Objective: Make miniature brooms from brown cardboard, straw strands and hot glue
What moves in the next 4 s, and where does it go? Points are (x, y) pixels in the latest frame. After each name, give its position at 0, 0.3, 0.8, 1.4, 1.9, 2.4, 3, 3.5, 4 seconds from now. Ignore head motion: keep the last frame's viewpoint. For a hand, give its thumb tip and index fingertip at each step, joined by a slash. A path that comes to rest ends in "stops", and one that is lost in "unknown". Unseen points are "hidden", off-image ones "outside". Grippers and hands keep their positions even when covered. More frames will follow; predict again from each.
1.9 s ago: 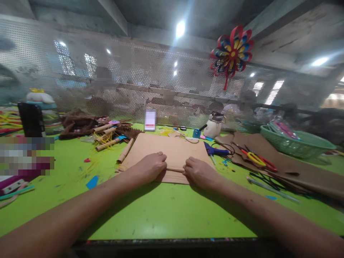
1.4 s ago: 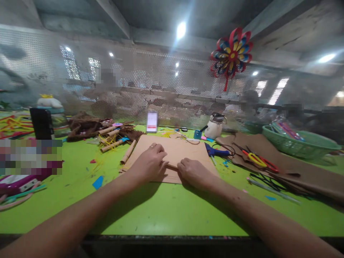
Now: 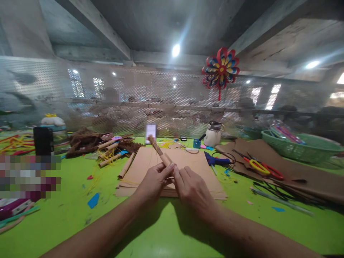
left hand: (177, 166)/(176, 168) (173, 164)/(172, 170) (168, 161)/(169, 164) (171, 162)/(172, 164) (170, 160)/(168, 162) (170, 163)/(168, 166) (168, 159)/(171, 156) (169, 159)/(171, 160) (170, 159)/(171, 161)
right hand: (178, 181)/(173, 171) (177, 190)/(171, 175) (180, 184)/(173, 178) (178, 182)/(177, 184) (175, 177)/(177, 187) (171, 186)/(174, 191) (172, 181)/(178, 193) (169, 188)/(176, 197) (169, 188)/(175, 198)

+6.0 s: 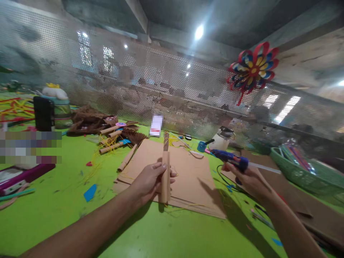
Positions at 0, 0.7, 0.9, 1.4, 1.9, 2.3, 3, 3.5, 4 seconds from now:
miniature broom with rolled cardboard handle: (166, 171) (174, 180) (174, 179) (174, 179) stops
blue hot glue gun: (230, 158) (205, 170) (206, 170) (209, 171) (210, 171) (209, 174) (215, 171) (212, 174) (212, 174)
left hand: (169, 166)/(170, 169) (179, 173)/(179, 183) (180, 173)/(181, 182) (180, 173)/(180, 182) (181, 174)/(182, 182) (181, 173)/(182, 180) stops
right hand: (227, 166)/(225, 168) (206, 178)/(204, 182) (207, 179)/(206, 183) (209, 178)/(210, 187) (210, 178)/(211, 188) (210, 182)/(211, 193) (214, 178)/(215, 189) (211, 181)/(215, 195) (211, 182)/(215, 196)

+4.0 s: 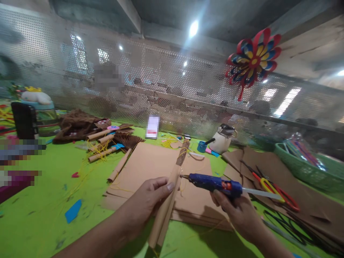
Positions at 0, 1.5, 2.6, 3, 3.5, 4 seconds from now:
blue hot glue gun: (215, 184) (215, 187) (211, 203) (216, 193) (221, 192) (217, 204)
left hand: (177, 187)/(181, 191) (177, 185)/(179, 191) (175, 184)/(181, 189) (176, 185)/(179, 186) (176, 186)/(178, 188) (175, 184)/(179, 184)
right hand: (214, 192)/(220, 209) (214, 195)/(217, 206) (211, 212)/(213, 220) (214, 202)/(214, 207) (218, 202)/(217, 199) (215, 214)/(212, 209)

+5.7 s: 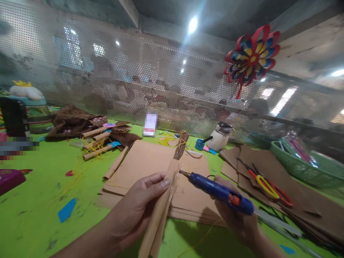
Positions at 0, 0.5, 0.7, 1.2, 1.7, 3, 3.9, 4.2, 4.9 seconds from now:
miniature broom with rolled cardboard handle: (166, 193) (165, 192) (166, 193) (166, 191) (165, 193) (161, 189) (184, 218) (186, 221) (182, 210)
blue hot glue gun: (220, 192) (220, 192) (219, 187) (220, 190) (214, 190) (191, 185) (197, 220) stops
left hand: (174, 184)/(177, 179) (173, 184)/(176, 179) (174, 186)/(176, 180) (173, 184)/(176, 178) (174, 185)/(179, 177) (169, 180)/(167, 180) (190, 215)/(197, 213) (194, 220)/(201, 215) (189, 207)/(192, 213)
right hand: (215, 196)/(214, 196) (215, 197)/(214, 194) (212, 194)/(211, 193) (214, 196)/(213, 194) (210, 198)/(208, 196) (203, 193)/(194, 176) (196, 209)/(184, 196) (200, 200)/(190, 197) (192, 185)/(191, 192)

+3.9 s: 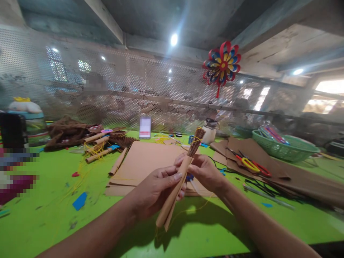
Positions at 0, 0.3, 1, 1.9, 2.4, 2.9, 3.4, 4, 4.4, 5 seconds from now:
miniature broom with rolled cardboard handle: (180, 179) (182, 181) (179, 179) (179, 180) (174, 173) (175, 175) (177, 171) (178, 174) stops
left hand: (184, 175)/(190, 176) (187, 177)/(193, 177) (184, 174)/(187, 179) (181, 180)/(183, 183) (177, 174)/(178, 177) (178, 174)/(178, 177) (183, 171)/(180, 180) (184, 173)/(183, 182) stops
right hand: (188, 169)/(179, 166) (190, 164)/(184, 167) (184, 159)/(185, 168) (182, 163)/(185, 164) (183, 162)/(181, 166) (178, 166)/(180, 171) (179, 166)/(182, 167) (180, 162)/(182, 168) (181, 161)/(182, 168) (183, 158)/(185, 170)

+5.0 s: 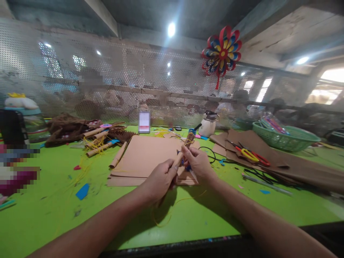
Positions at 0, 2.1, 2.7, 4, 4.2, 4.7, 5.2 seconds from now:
miniature broom with rolled cardboard handle: (176, 166) (175, 169) (168, 161) (168, 155) (169, 157) (169, 162) (171, 161)
left hand: (181, 164)/(180, 172) (180, 174)/(183, 172) (174, 166)/(173, 165) (171, 165)/(175, 158) (171, 160)/(177, 160) (176, 159)/(179, 152) (176, 163)/(179, 154)
right hand: (180, 149)/(183, 160) (175, 157)/(175, 165) (189, 142)/(192, 154) (175, 160)/(172, 158) (174, 162)/(168, 160) (174, 163)/(168, 162) (175, 165)/(170, 166)

